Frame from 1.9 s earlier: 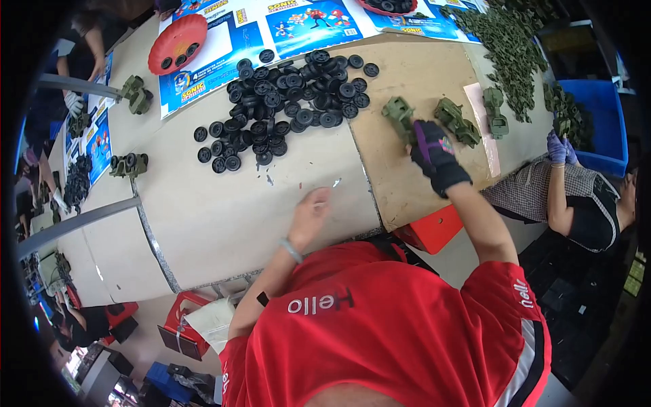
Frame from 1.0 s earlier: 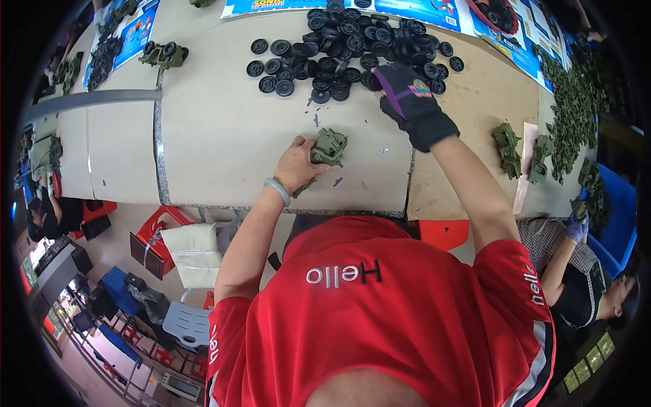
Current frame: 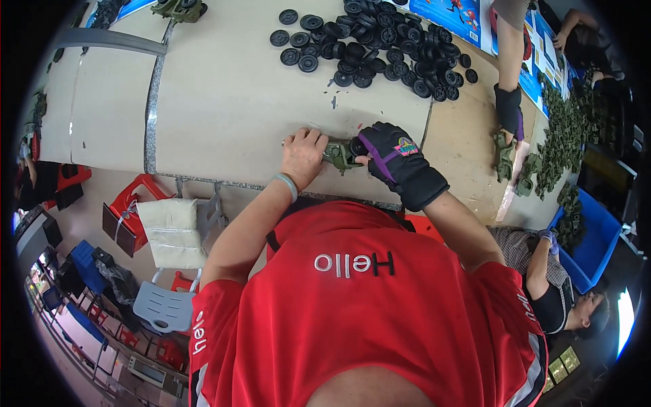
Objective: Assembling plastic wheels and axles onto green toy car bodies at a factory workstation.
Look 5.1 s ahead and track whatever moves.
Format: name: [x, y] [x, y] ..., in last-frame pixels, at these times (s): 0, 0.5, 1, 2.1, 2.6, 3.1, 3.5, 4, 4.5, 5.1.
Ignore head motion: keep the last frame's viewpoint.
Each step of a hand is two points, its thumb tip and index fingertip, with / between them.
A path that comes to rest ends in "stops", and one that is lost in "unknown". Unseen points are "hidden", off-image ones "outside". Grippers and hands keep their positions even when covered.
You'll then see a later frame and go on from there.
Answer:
green toy car body: [331, 153] [328, 153] [327, 152] [332, 143] [332, 142] [334, 147] [330, 152] [328, 149] [334, 138] [338, 158]
black plastic wheel: [358, 147] hidden hidden [335, 179] [337, 179] [338, 180] [339, 184] [338, 181] [335, 173] hidden
black plastic wheel: [422, 89] [422, 89] [422, 89] [409, 92] [345, 130] hidden hidden hidden [356, 132] [357, 146]
left hand: [321, 162]/[326, 139] [324, 165]/[325, 145] [324, 165]/[327, 142] [342, 156]/[311, 121] [344, 154]/[318, 120] [346, 156]/[323, 131] [347, 161]/[326, 138] [341, 154]/[315, 130] [330, 156]/[320, 148] [328, 175]/[334, 143]
right hand: [360, 160]/[364, 146] [338, 141]/[337, 129] [339, 141]/[336, 129] [411, 101]/[410, 82] [347, 140]/[342, 116] [335, 102]/[327, 87] [318, 110]/[317, 95] [314, 109]/[315, 96] [376, 79]/[378, 70] [394, 134]/[396, 120]

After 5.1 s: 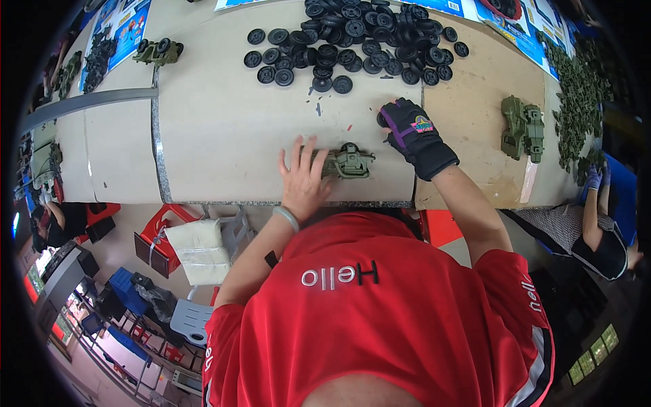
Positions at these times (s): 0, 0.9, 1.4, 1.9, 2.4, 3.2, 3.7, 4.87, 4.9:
green toy car body: [334, 164] [321, 168] [316, 164] [317, 164] [310, 157] [305, 160] [298, 158] [198, 73] [173, 83]
black plastic wheel: [384, 119] [351, 159] [349, 163] [348, 167] [347, 171] [348, 171] [348, 173] [221, 82] [193, 89]
black plastic wheel: [343, 84] [343, 84] [343, 84] [343, 84] [350, 81] [318, 127] [322, 126] [195, 57] [168, 69]
left hand: [328, 182]/[325, 150] [331, 176]/[324, 155] [331, 178]/[325, 153] [321, 170]/[328, 140] [318, 155]/[280, 136] [344, 154]/[296, 121] [345, 154]/[294, 125] [199, 85]/[170, 80] [179, 83]/[154, 80]
right hand: [388, 128]/[387, 113] [348, 141]/[344, 121] [331, 151]/[331, 140] [344, 140]/[344, 133] [350, 93]/[351, 84] [330, 136]/[310, 118] [308, 104]/[294, 93] [346, 145]/[339, 129] [347, 154]/[341, 138]

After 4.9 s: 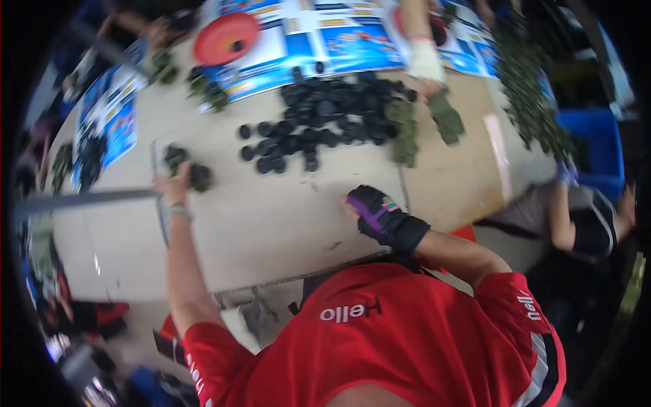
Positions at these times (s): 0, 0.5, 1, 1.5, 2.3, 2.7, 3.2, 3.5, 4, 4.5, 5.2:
green toy car body: [187, 169] [164, 127] [164, 127] [164, 127] hidden hidden hidden hidden hidden hidden hidden
green toy car body: [403, 132] [428, 131] [383, 180] [363, 191] [347, 202] [342, 205] [341, 202] [338, 203] [336, 203] [334, 203] [347, 210]
black plastic wheel: hidden hidden hidden [400, 134] [372, 190] [362, 194] [360, 189] [346, 191] [322, 195] [298, 198] hidden
black plastic wheel: hidden hidden hidden hidden hidden hidden hidden hidden hidden [355, 135] [374, 173]
left hand: [188, 169]/[162, 165] [307, 201]/[300, 183] [358, 196]/[333, 182] [336, 222]/[327, 189] [337, 221]/[326, 197] [340, 220]/[328, 203] [345, 219]/[329, 204] [347, 221]/[331, 204] [350, 217]/[333, 196] [340, 205]/[334, 210] [331, 234]/[322, 211]
right hand: [355, 214]/[347, 203] [404, 158]/[425, 139] [369, 210]/[364, 190] [401, 138]/[402, 131] [379, 198]/[370, 183] [365, 204]/[357, 185] [367, 179]/[362, 160] [330, 195]/[325, 181] [336, 204]/[328, 195] [358, 133]/[352, 119] [382, 179]/[373, 166]

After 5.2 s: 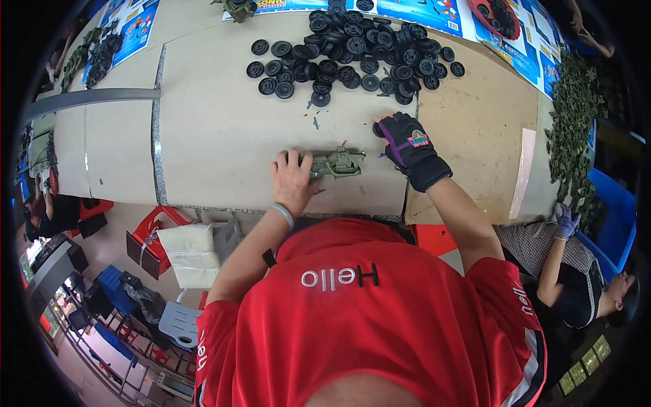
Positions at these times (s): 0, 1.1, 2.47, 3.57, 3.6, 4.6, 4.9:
green toy car body: [325, 164] [326, 166] [327, 163] [316, 154] [316, 155] [316, 170] [311, 168]
black plastic wheel: [379, 128] hidden [338, 145] hidden hidden hidden hidden
black plastic wheel: [388, 85] [388, 85] [388, 85] [335, 149] [334, 150] hidden hidden
left hand: [314, 181]/[310, 154] [328, 178]/[317, 156] [322, 178]/[313, 154] [318, 176]/[305, 148] [318, 176]/[306, 148] [326, 183]/[312, 157] [327, 184]/[312, 155]
right hand: [386, 137]/[380, 120] [332, 148]/[322, 137] [382, 108]/[389, 98] [341, 163]/[331, 139] [340, 163]/[330, 140] [303, 144]/[301, 127] [304, 158]/[298, 146]

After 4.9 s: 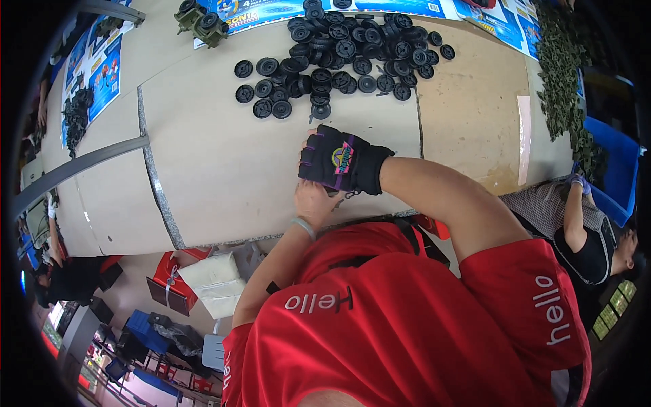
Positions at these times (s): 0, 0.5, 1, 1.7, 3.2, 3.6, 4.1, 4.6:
green toy car body: [324, 182] [317, 182] [330, 175] [333, 180] [329, 181] [331, 182] [223, 148] [129, 85]
black plastic wheel: hidden [290, 184] [296, 173] [308, 176] hidden hidden hidden hidden
black plastic wheel: [384, 82] [384, 82] [386, 115] [366, 149] hidden hidden hidden hidden
left hand: [342, 192]/[320, 167] [335, 175]/[324, 174] [317, 184]/[299, 155] [328, 191]/[318, 172] [331, 190]/[323, 173] [334, 191]/[326, 173] [232, 150]/[226, 153] [216, 108]/[205, 96]
right hand: [317, 176]/[308, 165] [384, 110]/[391, 98] [388, 124]/[389, 115] [376, 157]/[366, 140] [338, 164]/[327, 154] [336, 167]/[331, 159] [378, 147]/[368, 136] [466, 121]/[485, 117]

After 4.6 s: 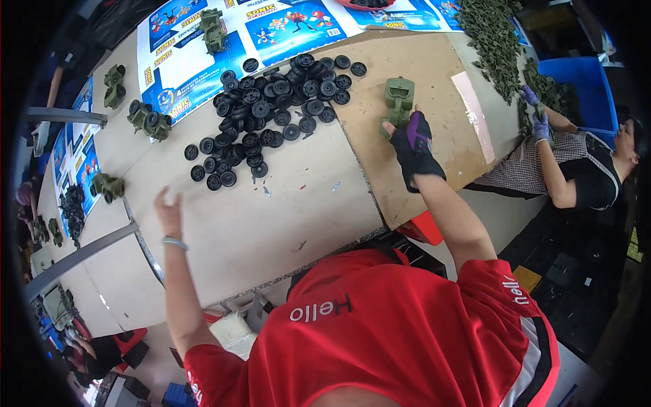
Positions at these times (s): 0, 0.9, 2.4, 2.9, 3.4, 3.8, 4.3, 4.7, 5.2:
green toy car body: [398, 107] [266, 222] [296, 233] [296, 237] [295, 236] [293, 235] [287, 239] [272, 235] [272, 232]
black plastic wheel: hidden [299, 125] [306, 219] hidden hidden hidden [307, 238] [299, 242] [300, 246]
black plastic wheel: [291, 132] [291, 132] [291, 132] [291, 132] [291, 132] [291, 132] [283, 132] [277, 199] [260, 217]
left hand: [179, 195]/[166, 187] [277, 236]/[253, 225] [299, 243]/[282, 228] [300, 243]/[283, 228] [303, 245]/[286, 231] [303, 245]/[285, 231] [278, 242]/[284, 221] [288, 235]/[243, 238] [287, 233]/[245, 225]
right hand: [391, 124]/[410, 110] [308, 130]/[300, 124] [304, 218]/[301, 212] [287, 227]/[278, 220] [288, 228]/[283, 218] [288, 234]/[277, 227] [291, 141]/[291, 129] [286, 207]/[271, 189] [273, 223]/[259, 210]

